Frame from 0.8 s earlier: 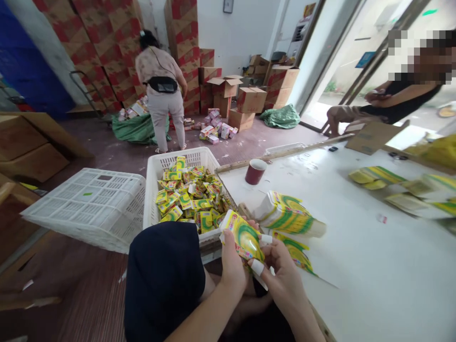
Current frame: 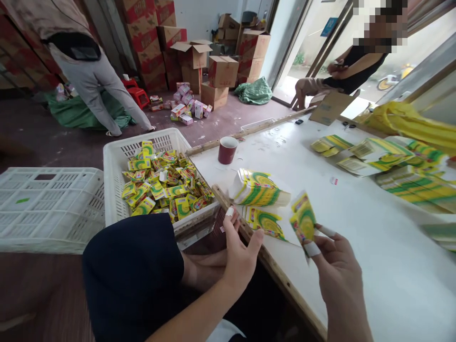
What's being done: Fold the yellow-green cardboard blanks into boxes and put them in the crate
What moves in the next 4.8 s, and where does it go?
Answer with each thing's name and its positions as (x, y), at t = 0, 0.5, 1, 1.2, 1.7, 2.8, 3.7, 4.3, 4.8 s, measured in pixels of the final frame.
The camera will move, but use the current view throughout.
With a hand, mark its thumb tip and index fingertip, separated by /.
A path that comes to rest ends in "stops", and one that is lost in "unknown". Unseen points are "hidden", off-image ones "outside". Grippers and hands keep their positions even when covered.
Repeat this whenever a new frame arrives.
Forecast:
yellow-green cardboard box: (304, 222) (203, 233) (215, 230) (215, 241) (223, 261) (217, 244) (220, 237) (214, 240) (220, 236)
left hand: (262, 227)/(240, 209) (190, 217)/(209, 222) (198, 225)/(197, 216) (221, 267)/(208, 221) (227, 275)/(228, 245) (216, 257)/(214, 232) (221, 251)/(207, 222) (209, 235)/(198, 222) (217, 236)/(208, 225)
right hand: (301, 237)/(310, 228) (209, 261)/(212, 239) (242, 236)/(230, 237) (236, 247)/(223, 255) (226, 244)/(217, 228) (223, 253)/(217, 239) (231, 248)/(225, 238) (235, 253)/(221, 250) (228, 245)/(231, 226)

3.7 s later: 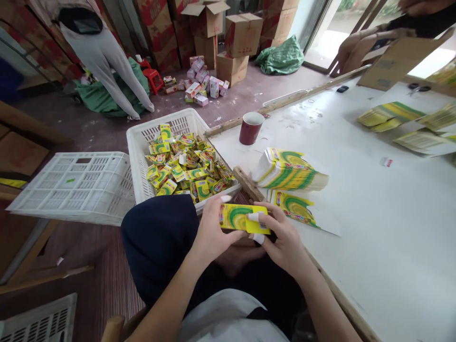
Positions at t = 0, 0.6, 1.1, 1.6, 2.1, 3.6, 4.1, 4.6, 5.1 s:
yellow-green cardboard box: (244, 219) (237, 221) (244, 218) (195, 174) stops
yellow-green cardboard box: (294, 206) (294, 206) (294, 206) (292, 205) (315, 204) (238, 218) (237, 220) (244, 236) (243, 222)
left hand: (245, 232)/(229, 203) (232, 216)/(219, 204) (242, 217)/(230, 207) (216, 198)/(203, 186) (249, 221)/(241, 209) (229, 208)/(230, 205) (245, 243)/(238, 207) (246, 248)/(249, 224) (235, 238)/(236, 217)
right hand: (255, 230)/(249, 220) (259, 234)/(245, 231) (252, 227)/(256, 208) (315, 223)/(305, 208) (317, 218)/(340, 211) (238, 231)/(239, 219) (254, 232)/(237, 231) (252, 223)/(240, 208) (252, 231)/(244, 212)

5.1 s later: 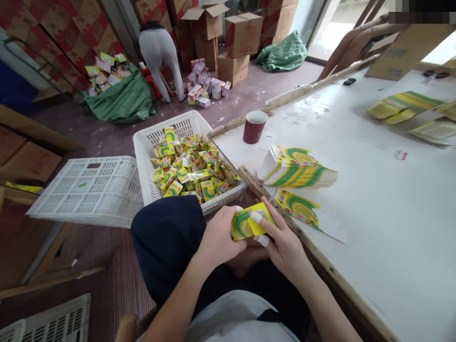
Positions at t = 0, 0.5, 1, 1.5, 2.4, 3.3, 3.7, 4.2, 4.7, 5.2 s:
yellow-green cardboard box: (250, 221) (255, 219) (197, 174) (197, 174) (197, 174) (197, 174) (197, 174) hidden hidden hidden
yellow-green cardboard box: (299, 207) (299, 207) (300, 205) (234, 216) (246, 228) (248, 226) (252, 221) (198, 176) stops
yellow-green cardboard box: hidden hidden hidden hidden hidden hidden (295, 155) (295, 156) (249, 195) (237, 215)
left hand: (243, 238)/(243, 216) (249, 233)/(245, 209) (237, 213)/(229, 199) (224, 202)/(242, 202) (257, 241)/(252, 213) (248, 240)/(246, 219) (246, 235)/(250, 213) (222, 208)/(215, 195) (252, 220)/(251, 198) (240, 216)/(232, 207)
right hand: (260, 230)/(251, 210) (257, 229)/(266, 206) (316, 226)/(314, 215) (241, 243)/(246, 217) (269, 228)/(288, 198) (258, 234)/(248, 212) (257, 232)/(254, 216) (317, 167)/(313, 155) (271, 212)/(281, 204) (239, 234)/(239, 217)

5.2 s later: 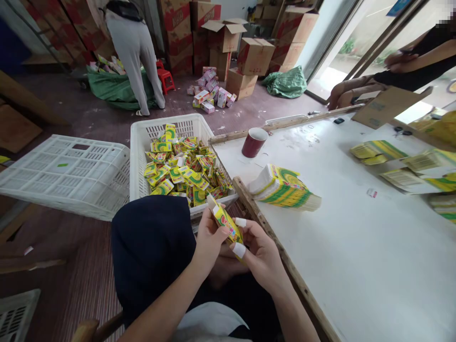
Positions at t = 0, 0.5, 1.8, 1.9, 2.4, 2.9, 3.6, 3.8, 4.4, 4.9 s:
yellow-green cardboard box: (227, 224) (238, 223) (232, 239) (237, 234) (239, 236) (239, 235) (237, 229) (237, 227) (239, 228) (230, 215)
left hand: (230, 226)/(222, 216) (229, 228)/(223, 195) (233, 247)/(235, 219) (228, 245)/(233, 221) (236, 250)/(237, 223) (241, 252)/(237, 223) (232, 223)/(219, 211) (232, 221)/(220, 209) (236, 225)/(223, 214) (221, 210)/(213, 200)
right hand: (226, 244)/(229, 227) (267, 236)/(248, 235) (242, 236)/(241, 216) (250, 234)/(251, 214) (243, 250)/(236, 239) (243, 251)/(238, 240) (246, 244)/(244, 233) (247, 245)/(244, 237) (250, 240)/(253, 213) (250, 231)/(269, 204)

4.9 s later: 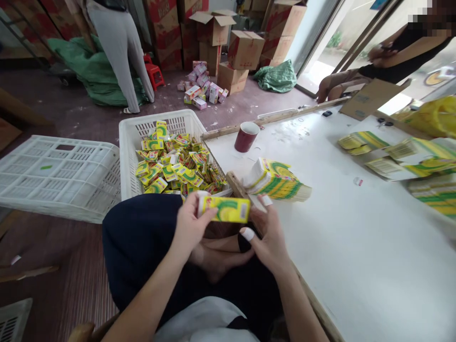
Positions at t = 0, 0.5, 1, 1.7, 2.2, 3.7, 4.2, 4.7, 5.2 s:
yellow-green cardboard box: (225, 209) (187, 174) (187, 174) (187, 174) (187, 174) hidden hidden hidden hidden
yellow-green cardboard box: (279, 170) (282, 171) (221, 207) (230, 217) (239, 239) (178, 173) (171, 176) stops
yellow-green cardboard box: hidden hidden hidden hidden hidden (278, 170) (278, 176) (216, 217) (229, 219)
left hand: (216, 204)/(208, 196) (205, 199)/(194, 188) (217, 203)/(229, 195) (222, 220)/(212, 188) (241, 251)/(241, 224) (204, 194)/(176, 171) (231, 224)/(222, 201) (213, 206)/(215, 205) (238, 242)/(226, 206)
right hand: (245, 224)/(263, 196) (292, 179)/(293, 166) (236, 224)/(241, 204) (256, 221)/(239, 224) (238, 225)/(230, 203) (292, 182)/(300, 169) (278, 193)/(290, 184) (222, 231)/(222, 220) (245, 228)/(234, 223)

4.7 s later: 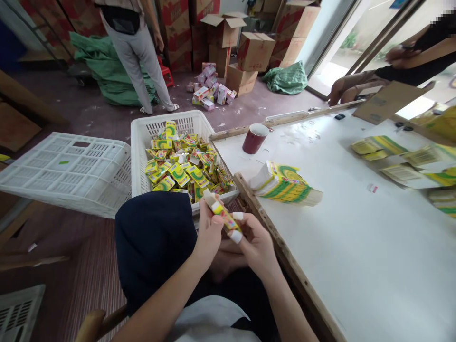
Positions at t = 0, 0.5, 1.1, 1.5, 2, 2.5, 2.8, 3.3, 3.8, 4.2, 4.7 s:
yellow-green cardboard box: (224, 217) (237, 220) (241, 239) (234, 222) (241, 224) (238, 229) (238, 231) (237, 218) (239, 223) stops
left hand: (222, 205)/(222, 205) (245, 242)/(234, 206) (241, 250)/(244, 224) (229, 236)/(228, 213) (238, 239)/(237, 217) (239, 243)/(239, 226) (235, 245)/(238, 229) (233, 217)/(223, 209) (236, 219)/(231, 215) (235, 217)/(231, 215) (241, 221)/(236, 216)
right hand: (229, 231)/(230, 220) (253, 229)/(242, 224) (242, 232)/(240, 205) (241, 233)/(240, 208) (247, 233)/(237, 222) (245, 239)/(239, 231) (244, 243)/(239, 236) (247, 232)/(246, 224) (245, 236)/(244, 226) (247, 238)/(243, 230) (249, 234)/(256, 212)

